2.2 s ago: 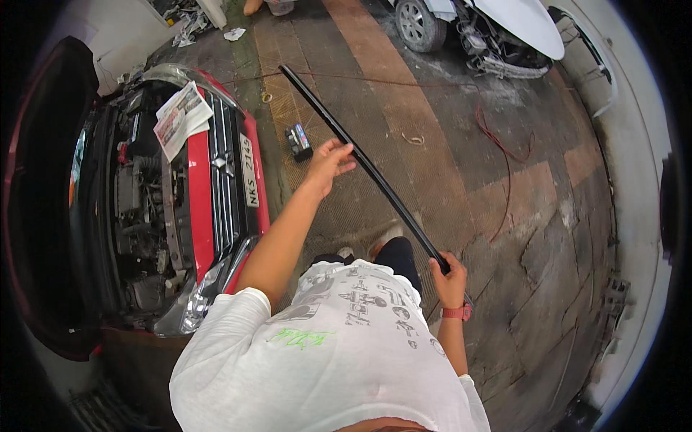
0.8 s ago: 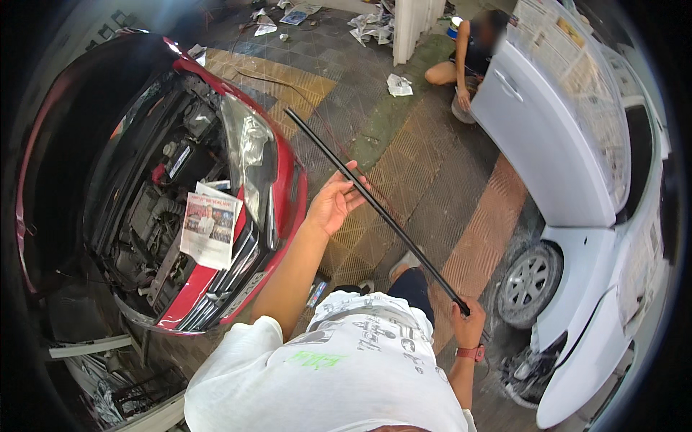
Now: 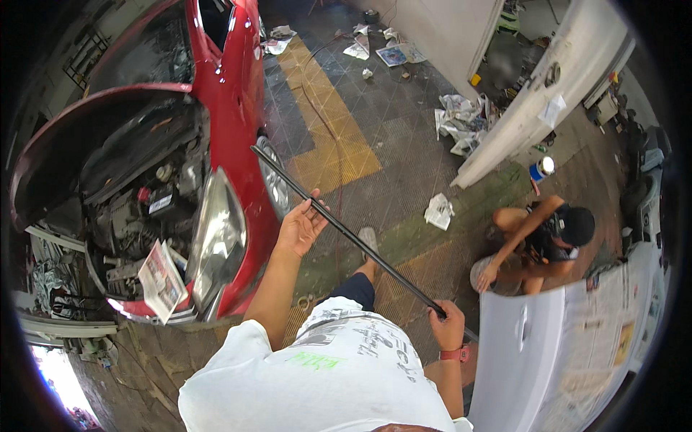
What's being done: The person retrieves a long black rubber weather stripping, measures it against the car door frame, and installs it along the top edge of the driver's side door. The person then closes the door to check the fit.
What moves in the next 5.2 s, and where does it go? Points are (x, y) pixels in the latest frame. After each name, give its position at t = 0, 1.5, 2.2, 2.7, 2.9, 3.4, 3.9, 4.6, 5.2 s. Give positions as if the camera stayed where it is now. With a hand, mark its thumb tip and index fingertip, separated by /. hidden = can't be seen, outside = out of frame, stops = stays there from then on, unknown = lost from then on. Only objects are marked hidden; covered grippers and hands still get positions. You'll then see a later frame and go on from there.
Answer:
long black rubber weather stripping: (346, 231) (312, 26) (280, 8) outside outside (213, 13) (195, 37) stops
left hand: (309, 204)/(317, 192) (289, 23)/(286, 25) (261, 9)/(256, 13) (236, 12)/(232, 16) (228, 10)/(224, 14) (263, 22)/(262, 29) (324, 35)/(324, 38) (320, 33)/(321, 32) (318, 34)/(319, 32)
right hand: (432, 312)/(435, 307) (380, 26)/(381, 24) outside outside outside (227, 8)/(221, 11) (205, 33)/(200, 38) (201, 38)/(198, 44) (203, 37)/(202, 41)

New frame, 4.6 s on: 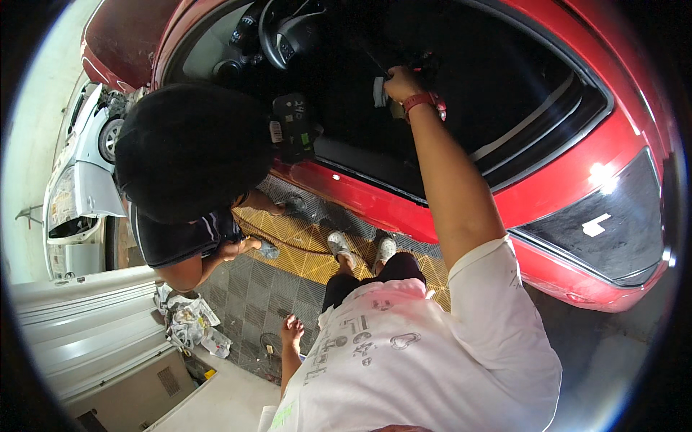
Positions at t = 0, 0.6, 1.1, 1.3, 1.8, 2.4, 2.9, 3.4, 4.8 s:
long black rubber weather stripping: (374, 59) (380, 67) (378, 73) (377, 77) (373, 70) (375, 68) (375, 69) (377, 72) (370, 77)
left hand: (287, 313)/(292, 317) (296, 312)/(300, 317) (301, 313)/(303, 310) (306, 315)/(307, 311) (293, 303)/(299, 299) (301, 311)/(306, 309) (304, 313)/(305, 307) stops
right hand: (391, 84)/(389, 75) (391, 89)/(391, 87) (391, 100)/(392, 90) (393, 107)/(396, 95) (392, 106)/(396, 93) (394, 106)/(399, 95) (393, 106)/(398, 94) (396, 111)/(400, 100) (379, 110)/(385, 98)

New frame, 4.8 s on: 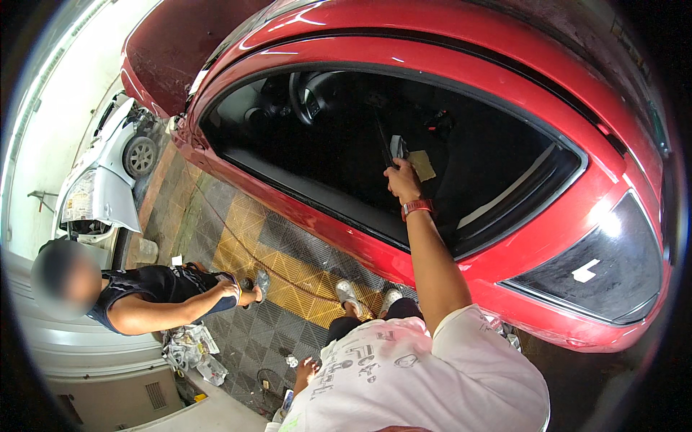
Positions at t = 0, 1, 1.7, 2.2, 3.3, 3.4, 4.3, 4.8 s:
long black rubber weather stripping: (383, 137) (381, 136) (376, 129) (383, 131) (274, 264) (260, 269) (158, 317) (203, 335)
left hand: (307, 354)/(311, 350) (307, 355)/(316, 350) (309, 355)/(310, 351) (318, 358)/(318, 352) (271, 313)/(268, 291) (253, 328)/(250, 312) (180, 341)/(177, 329) (220, 346)/(219, 334)
right hand: (390, 169)/(396, 157) (383, 162)/(389, 154) (376, 154)/(382, 145) (386, 161)/(393, 151) (268, 337)/(269, 319) (271, 323)/(272, 313) (181, 331)/(183, 327) (223, 353)/(222, 345)

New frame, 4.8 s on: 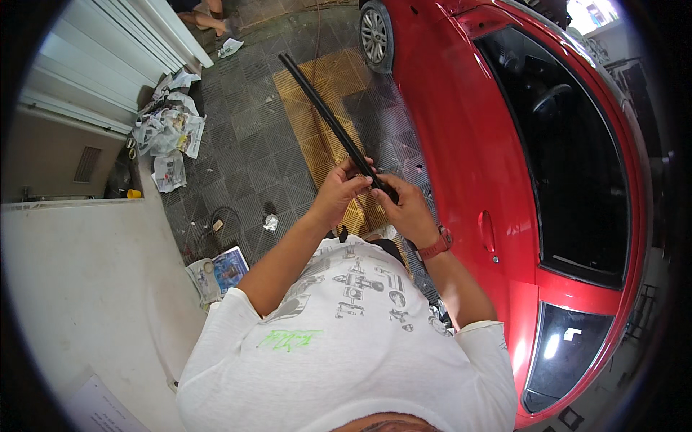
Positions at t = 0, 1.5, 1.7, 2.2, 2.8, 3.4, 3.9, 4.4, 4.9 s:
long black rubber weather stripping: (348, 145) (353, 168) (357, 164) (354, 151) (345, 157) (340, 187) (343, 164) (346, 168) (340, 166)
left hand: (368, 177)/(370, 160) (359, 198)/(359, 181) (365, 197)/(365, 176) (355, 159)/(355, 152) (332, 146)/(334, 131) (318, 162)/(322, 147) (333, 154)/(332, 136) (337, 168)/(338, 145) (333, 163)/(332, 146)
right hand: (376, 190)/(374, 178) (368, 215)/(364, 203) (371, 211)/(368, 198) (377, 217)/(375, 202) (377, 225)/(377, 211) (369, 238)/(367, 221) (374, 228)/(372, 214) (375, 236)/(373, 222) (372, 236)/(370, 221)

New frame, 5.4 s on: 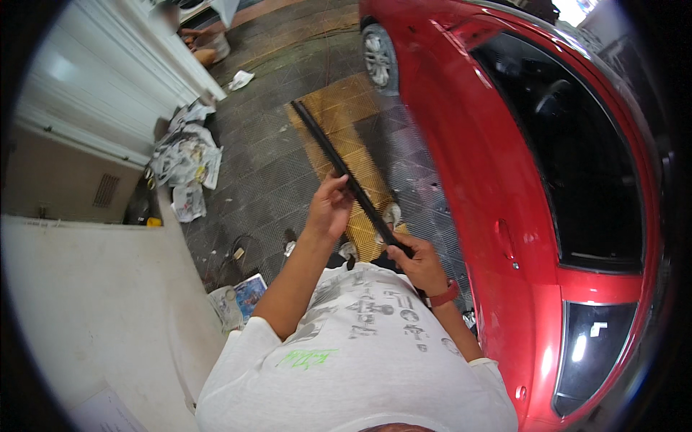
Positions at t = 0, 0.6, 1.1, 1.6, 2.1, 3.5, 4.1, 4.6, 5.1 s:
left hand: (341, 178)/(343, 165) (349, 181)/(346, 165) (349, 179)/(347, 165) (365, 192)/(362, 180) (362, 190)/(363, 179) (342, 173)/(346, 169) (345, 179)/(346, 165) (362, 189)/(368, 180) (363, 190)/(369, 179)
right hand: (389, 250)/(386, 235) (390, 250)/(387, 237) (391, 251)/(388, 239) (393, 250)/(389, 236) (396, 249)/(391, 239) (396, 256)/(390, 258) (402, 254)/(397, 252) (404, 244)/(404, 232) (405, 245)/(405, 232)

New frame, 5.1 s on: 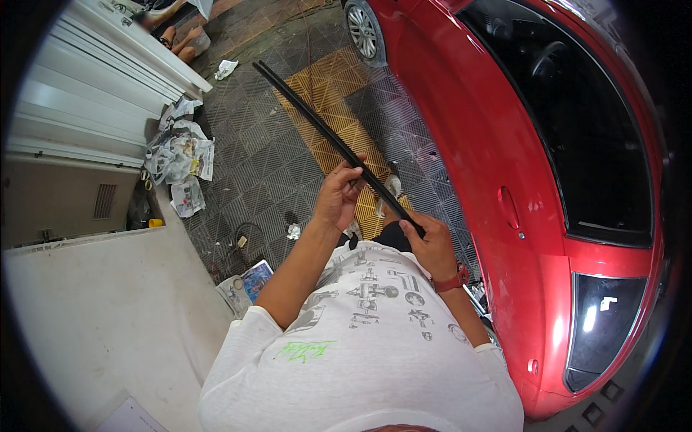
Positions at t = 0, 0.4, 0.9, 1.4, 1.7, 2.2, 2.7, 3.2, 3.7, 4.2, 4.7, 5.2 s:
long black rubber weather stripping: (355, 161) (357, 159) (361, 164) (357, 165) (363, 183) (366, 194) (348, 156) (355, 147) (389, 94) (367, 58) (302, 43) (285, 51)
left hand: (355, 168)/(361, 156) (362, 173)/(363, 156) (364, 175)/(370, 163) (360, 177)/(366, 164) (347, 170)/(356, 165) (341, 167)/(350, 162) (345, 163)/(354, 156) (348, 147)/(360, 147) (393, 102)/(391, 99) (368, 62)/(376, 66) (301, 46)/(303, 47) (278, 48)/(285, 49)
right hand: (403, 223)/(403, 210) (403, 223)/(401, 212) (403, 223)/(400, 212) (399, 224)/(397, 211) (405, 223)/(411, 210) (522, 184)/(530, 212) (402, 225)/(408, 201) (408, 212)/(405, 199) (432, 159)/(430, 157) (413, 117)/(410, 117) (332, 82)/(334, 81) (299, 73)/(305, 74)

